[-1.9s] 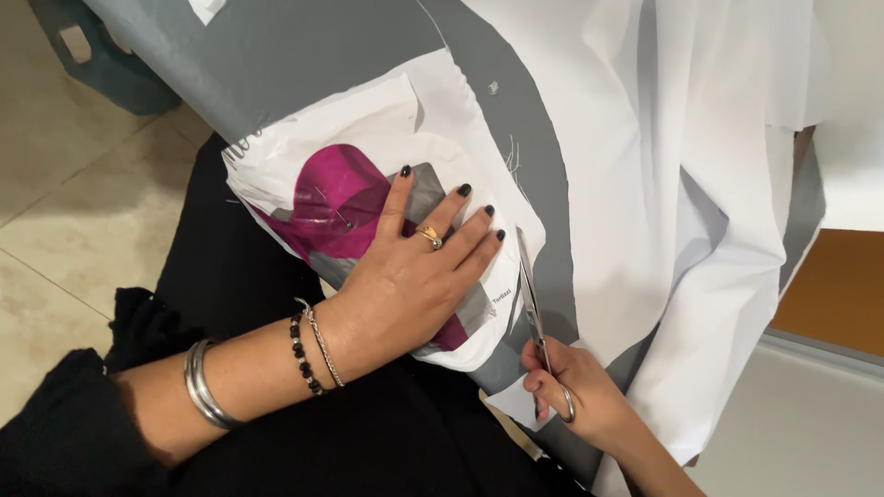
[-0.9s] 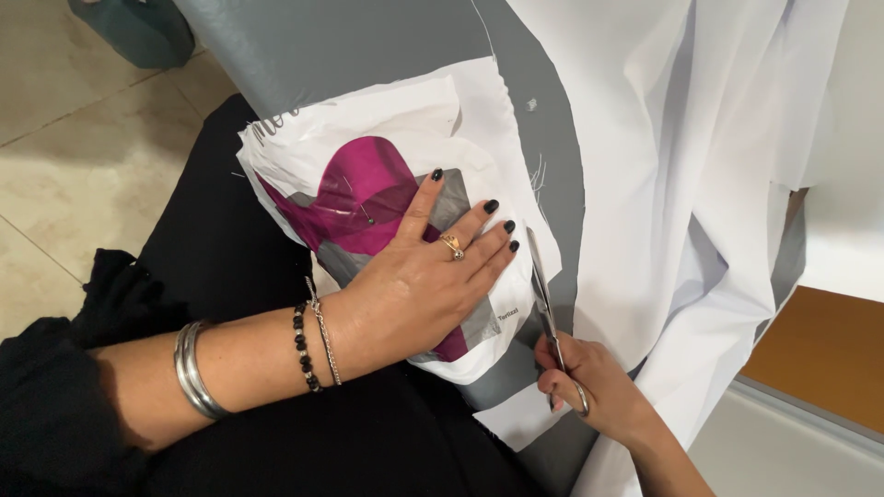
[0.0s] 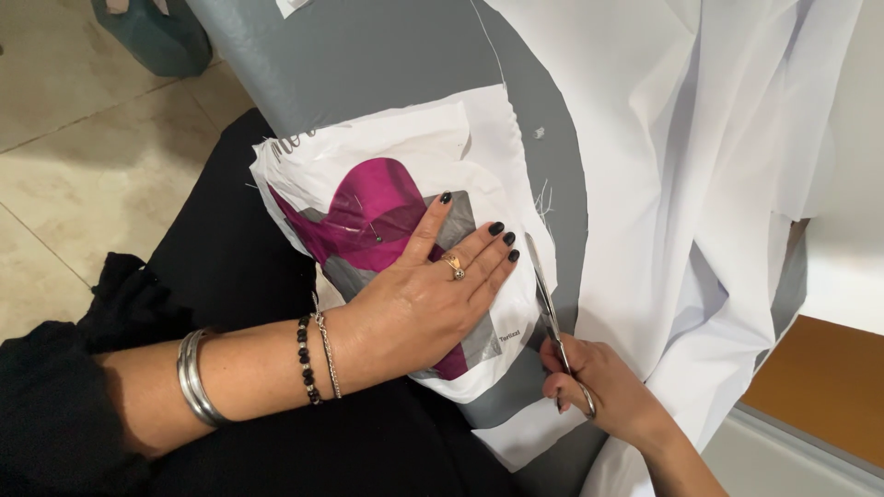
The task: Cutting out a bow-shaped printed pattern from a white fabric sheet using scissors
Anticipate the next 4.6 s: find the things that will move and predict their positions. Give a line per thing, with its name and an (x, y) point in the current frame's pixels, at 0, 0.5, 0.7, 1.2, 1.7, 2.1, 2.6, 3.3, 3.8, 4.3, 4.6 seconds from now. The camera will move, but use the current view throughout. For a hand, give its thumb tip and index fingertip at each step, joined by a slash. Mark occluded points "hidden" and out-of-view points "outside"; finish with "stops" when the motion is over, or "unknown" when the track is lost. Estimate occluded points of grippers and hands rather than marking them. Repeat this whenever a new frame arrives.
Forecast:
metal scissors: (551, 324) (551, 316) (548, 303) (552, 302) (554, 285) (559, 287) (609, 163) (566, 143) (579, 177) (704, 415) (661, 387)
bow-printed pattern pinned to white fabric: (403, 246) (403, 244) (400, 245) (400, 244) (400, 243) (396, 242) (393, 248) (398, 259) (406, 261) (488, 248) (448, 263)
left hand: (475, 304)/(510, 262) (479, 293)/(511, 247) (476, 296)/(511, 246) (475, 294)/(511, 245) (473, 298)/(513, 246) (476, 294)/(511, 246) (470, 300)/(498, 263) (289, 196)/(256, 170) (307, 197)/(300, 189) (552, 134)/(528, 68) (520, 152)/(538, 96)
right hand: (545, 376)/(566, 380) (545, 377)/(566, 373) (540, 360)/(561, 363) (544, 354)/(566, 361) (549, 332)/(569, 347) (562, 336)/(582, 337) (529, 214)/(565, 198) (488, 192)/(537, 179) (507, 222)/(549, 214) (613, 364)/(645, 385) (596, 381)/(610, 387)

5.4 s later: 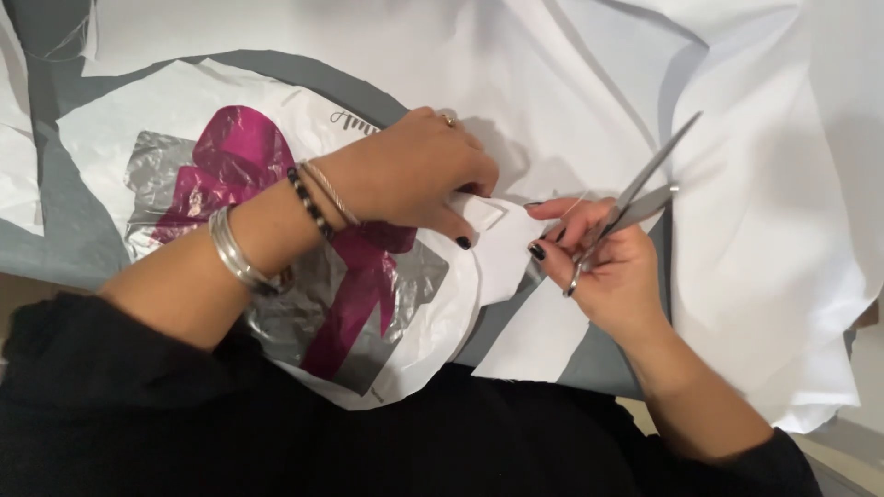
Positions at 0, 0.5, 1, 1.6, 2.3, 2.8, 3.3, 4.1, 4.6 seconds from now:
metal scissors: (615, 218) (602, 197) (667, 309) (639, 357) (509, 442) (504, 429) (480, 382) (491, 377) (507, 377)
bow-printed pattern pinned to white fabric: (304, 242) (280, 229) (273, 252) (282, 236) (270, 238) (262, 247) (262, 243) (266, 235) (276, 234)
left hand: (469, 243)/(459, 200) (450, 237)/(447, 214) (440, 245)/(456, 224) (463, 250)/(496, 185) (446, 423)/(454, 336) (420, 387)/(447, 349) (421, 404)/(441, 355) (422, 346)/(453, 305) (432, 356)/(462, 303)
right hand: (540, 247)/(570, 243) (565, 313)/(563, 259) (526, 367)/(571, 326) (584, 442)/(592, 413) outside outside/(512, 493) (453, 442)/(472, 442) (461, 426)/(482, 438) (480, 427)/(506, 444)

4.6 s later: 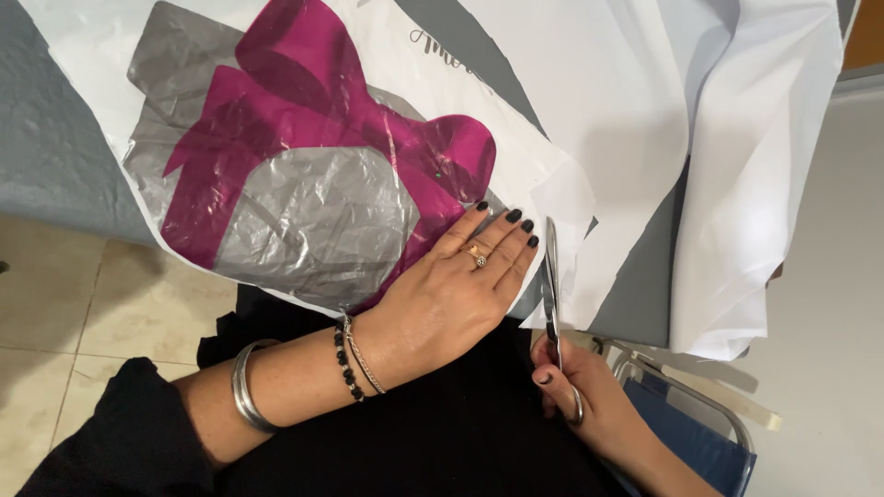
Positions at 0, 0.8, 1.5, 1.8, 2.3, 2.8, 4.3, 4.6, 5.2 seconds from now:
metal scissors: (554, 320) (573, 313) (577, 297) (582, 287) (583, 269) (585, 264) (619, 256) (586, 256) (577, 230)
bow-printed pattern pinned to white fabric: (315, 159) (318, 160) (317, 161) (319, 162) (319, 158) (322, 160) (380, 155) (391, 163) (378, 170)
left hand: (506, 300)/(532, 246) (508, 292)/(536, 246) (500, 279)/(534, 235) (500, 278)/(534, 234) (501, 276)/(538, 234) (499, 273)/(537, 232) (603, 80)/(601, 77) (612, 48)/(581, 20) (609, 49)/(612, 62)
right hand: (539, 367)/(548, 382) (567, 361)/(577, 364) (568, 339)/(598, 351) (579, 334)/(597, 343) (587, 317)/(611, 322) (601, 309)/(615, 314) (614, 308)/(568, 318) (578, 318)/(557, 315) (570, 275)/(544, 290)

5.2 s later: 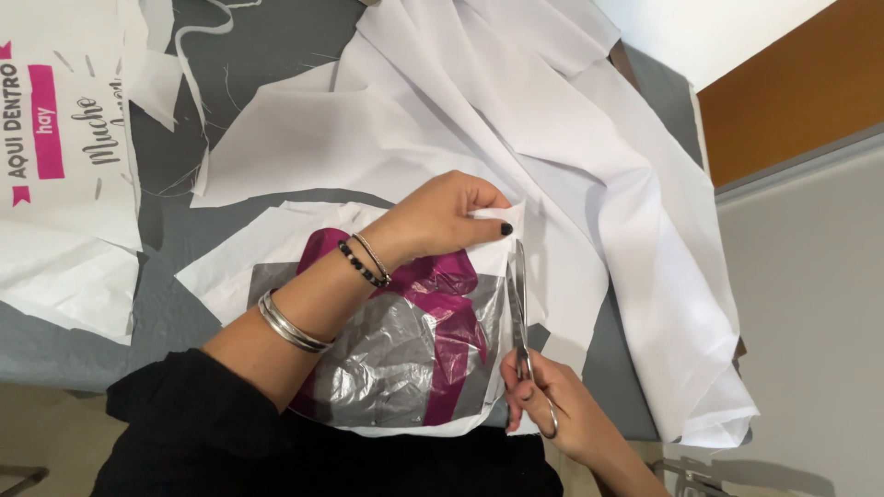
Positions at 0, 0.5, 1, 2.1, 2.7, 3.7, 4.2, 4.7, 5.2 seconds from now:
metal scissors: (521, 342) (516, 294) (516, 295) (525, 305) (528, 314) (534, 290) (536, 292) (576, 278) (579, 226)
bow-printed pattern pinned to white fabric: (376, 324) (370, 327) (370, 330) (370, 323) (367, 323) (369, 324) (368, 324) (369, 324) (407, 325)
left hand: (504, 230)/(508, 235) (512, 225)/(509, 230) (513, 226)/(501, 237) (518, 219)/(512, 232) (523, 223)/(511, 238) (527, 233)/(519, 245) (528, 231)/(516, 247) (524, 234)/(517, 244) (544, 237)/(544, 237)
right hand: (520, 376)/(514, 394) (508, 341)/(493, 358) (506, 336)/(491, 359) (503, 349)/(509, 365) (507, 356)/(520, 371) (517, 340)/(522, 348) (516, 340)/(527, 353) (545, 332)/(540, 335) (513, 282)/(546, 268)

